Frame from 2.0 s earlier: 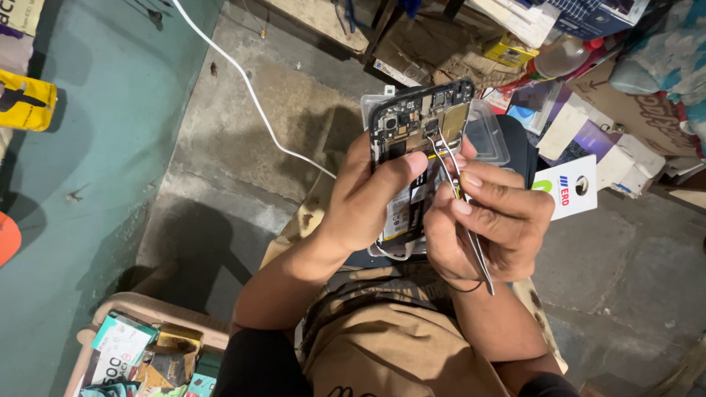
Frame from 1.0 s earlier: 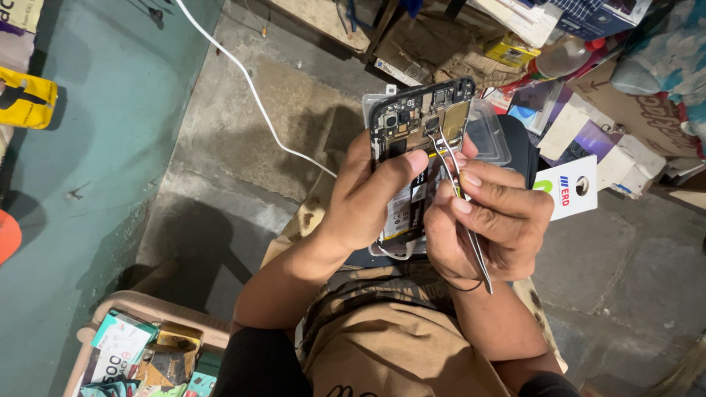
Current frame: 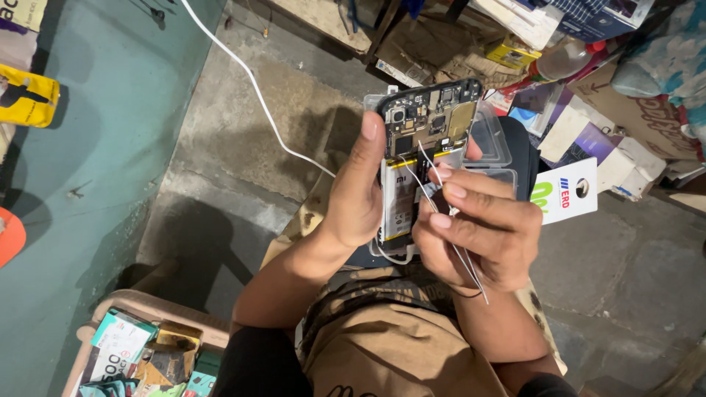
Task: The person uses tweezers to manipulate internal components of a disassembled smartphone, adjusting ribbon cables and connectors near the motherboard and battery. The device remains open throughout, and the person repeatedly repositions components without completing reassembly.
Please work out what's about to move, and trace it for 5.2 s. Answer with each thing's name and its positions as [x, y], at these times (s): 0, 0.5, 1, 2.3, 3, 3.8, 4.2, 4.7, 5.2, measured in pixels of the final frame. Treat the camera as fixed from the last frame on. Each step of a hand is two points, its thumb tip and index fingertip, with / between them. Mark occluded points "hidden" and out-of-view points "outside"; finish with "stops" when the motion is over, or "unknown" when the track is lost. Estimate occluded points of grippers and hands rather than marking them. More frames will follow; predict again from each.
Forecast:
metal tweezers: [448, 221] [458, 215] [456, 217] [460, 217] [461, 226] [465, 223] [476, 235] [525, 212] [509, 211]
left hand: [364, 114]/[450, 132] [375, 114]/[456, 124] [377, 115]/[458, 124] [372, 118]/[453, 127] [376, 129]/[457, 140] [374, 122]/[454, 134] [374, 118]/[456, 128] [370, 118]/[455, 129] [368, 128]/[453, 141]
right hand: [418, 198]/[442, 217] [428, 195]/[453, 211] [426, 196]/[452, 212] [432, 195]/[456, 211] [430, 201]/[456, 215] [435, 199]/[463, 209] [443, 221]/[475, 229] [497, 195]/[528, 205] [477, 191]/[509, 203]

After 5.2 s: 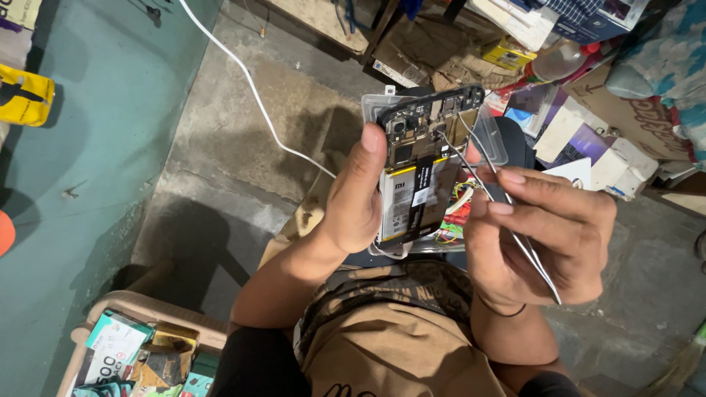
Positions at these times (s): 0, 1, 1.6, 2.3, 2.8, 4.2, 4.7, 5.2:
metal tweezers: [504, 210] [495, 211] [498, 210] [500, 214] [498, 211] [519, 210] [517, 210] [523, 217]
right hand: [472, 190]/[504, 202] [462, 195]/[496, 209] [467, 193]/[499, 209] [468, 195]/[499, 214] [461, 201]/[494, 210] [484, 198]/[512, 192] [483, 198]/[514, 190] [487, 202]/[522, 199]

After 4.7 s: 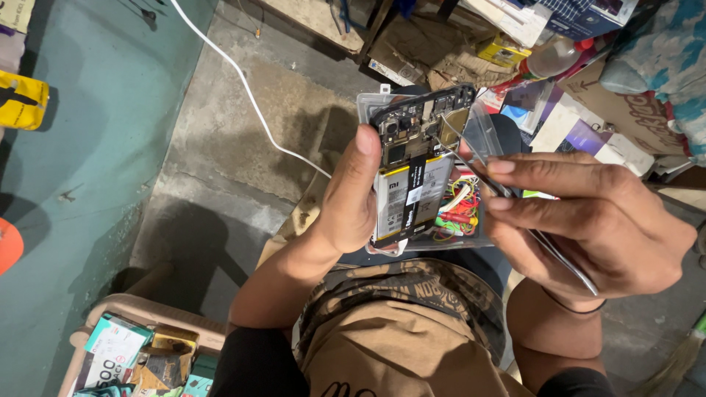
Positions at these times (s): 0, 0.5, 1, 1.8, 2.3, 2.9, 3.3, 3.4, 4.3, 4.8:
opened smartphone: [417, 163] [415, 163] [413, 163] [414, 163] [402, 153] [368, 118] [367, 117] [366, 117] [355, 121] [358, 130]
metal tweezers: [514, 206] [520, 213] [509, 209] [508, 208] [494, 193] [453, 134] [450, 129] [450, 129] [434, 124] [434, 129]
left hand: [360, 128]/[443, 142] [358, 124]/[443, 137] [356, 125]/[446, 134] [357, 124]/[445, 135] [339, 96]/[411, 106] [308, 44]/[391, 59] [309, 41]/[387, 63] [309, 40]/[387, 63] [300, 44]/[379, 58] [307, 52]/[377, 67]
right hand: [480, 195]/[511, 187] [484, 199]/[519, 195] [479, 201]/[510, 201] [482, 202]/[510, 201] [457, 176]/[477, 170] [421, 126]/[434, 122] [418, 119]/[429, 116] [417, 117]/[427, 115] [407, 119]/[415, 112] [405, 122]/[414, 114]

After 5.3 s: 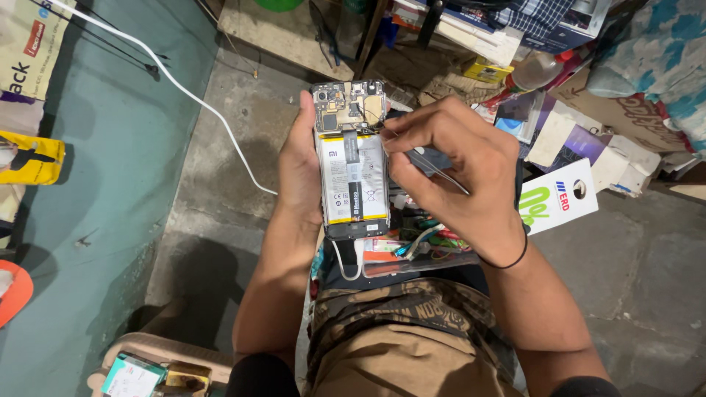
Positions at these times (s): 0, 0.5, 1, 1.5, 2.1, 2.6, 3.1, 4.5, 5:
opened smartphone: [353, 160] [356, 160] [360, 158] [362, 157] [367, 157] stops
metal tweezers: [417, 156] [423, 157] [426, 158] [428, 165] [429, 183] [430, 184] [422, 188] [426, 176] [426, 178]
left hand: [303, 92]/[367, 102] [306, 92]/[371, 107] [313, 92]/[376, 104] [314, 90]/[376, 104] [321, 92]/[382, 104] [321, 91]/[382, 104] [319, 94]/[384, 111] [318, 95]/[379, 102] [318, 96]/[379, 102]
right hand: [393, 152]/[400, 143] [398, 151]/[403, 144] [401, 148]/[406, 143] [400, 156]/[408, 151] [401, 167]/[410, 162] [401, 169]/[414, 163] [396, 173]/[408, 166] [402, 168]/[411, 161] [401, 170]/[410, 162]

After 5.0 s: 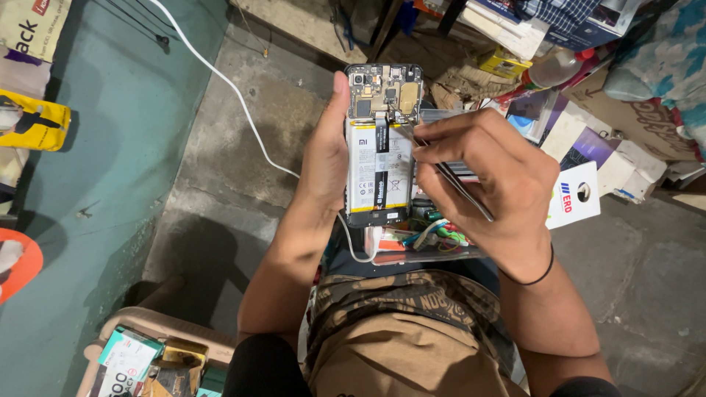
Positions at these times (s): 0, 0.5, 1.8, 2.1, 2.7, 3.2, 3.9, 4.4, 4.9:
opened smartphone: [382, 144] [382, 145] [389, 151] stops
metal tweezers: [443, 169] [443, 178] [457, 187] [456, 190] [458, 188] [455, 191] [459, 191] [459, 191] [455, 194]
left hand: [336, 78]/[397, 89] [337, 76]/[404, 94] [343, 87]/[414, 105] [346, 87]/[414, 101] [345, 89]/[412, 102] [345, 88]/[413, 100] [345, 89]/[415, 103] [345, 89]/[415, 100] [347, 87]/[419, 105]
right hand: [418, 159]/[429, 151] [419, 159]/[433, 157] [432, 169]/[449, 175] [429, 172]/[448, 178] [431, 173]/[451, 177] [430, 176]/[446, 182] [432, 175]/[451, 182] [431, 175]/[450, 182] [430, 178]/[446, 186]

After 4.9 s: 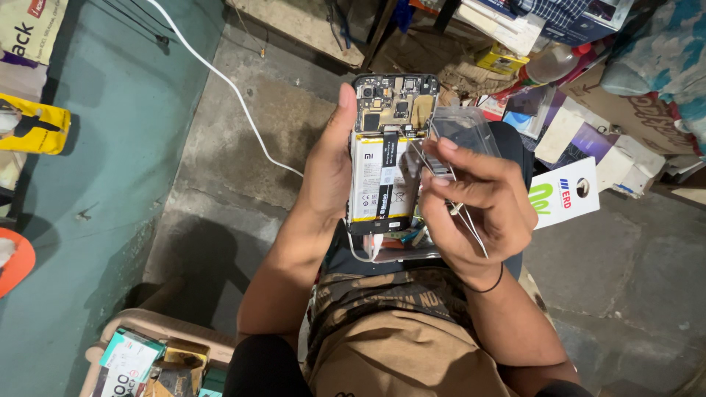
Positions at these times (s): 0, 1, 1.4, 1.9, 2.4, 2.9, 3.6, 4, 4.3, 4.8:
opened smartphone: [390, 152] [394, 154] [393, 154] [394, 154] [392, 153] [389, 151] [369, 138] [387, 127] [410, 139] [423, 159]
metal tweezers: [453, 191] [460, 186] [460, 186] [459, 186] [451, 185] [445, 182] [423, 166] [449, 157] [472, 170] [480, 186]
left hand: [343, 85]/[416, 102] [348, 89]/[424, 108] [345, 90]/[420, 107] [346, 94]/[405, 100] [345, 93]/[408, 99] [340, 89]/[410, 97] [316, 70]/[391, 77] [337, 51]/[417, 61] [371, 61]/[440, 82] [390, 84]/[450, 105]
right hand: [428, 175]/[444, 182] [434, 166]/[452, 175] [433, 165]/[452, 175] [434, 165]/[452, 173] [427, 163]/[447, 173] [422, 157]/[440, 166] [404, 147]/[416, 143] [428, 138]/[446, 132] [451, 151]/[470, 147] [463, 164]/[481, 167]

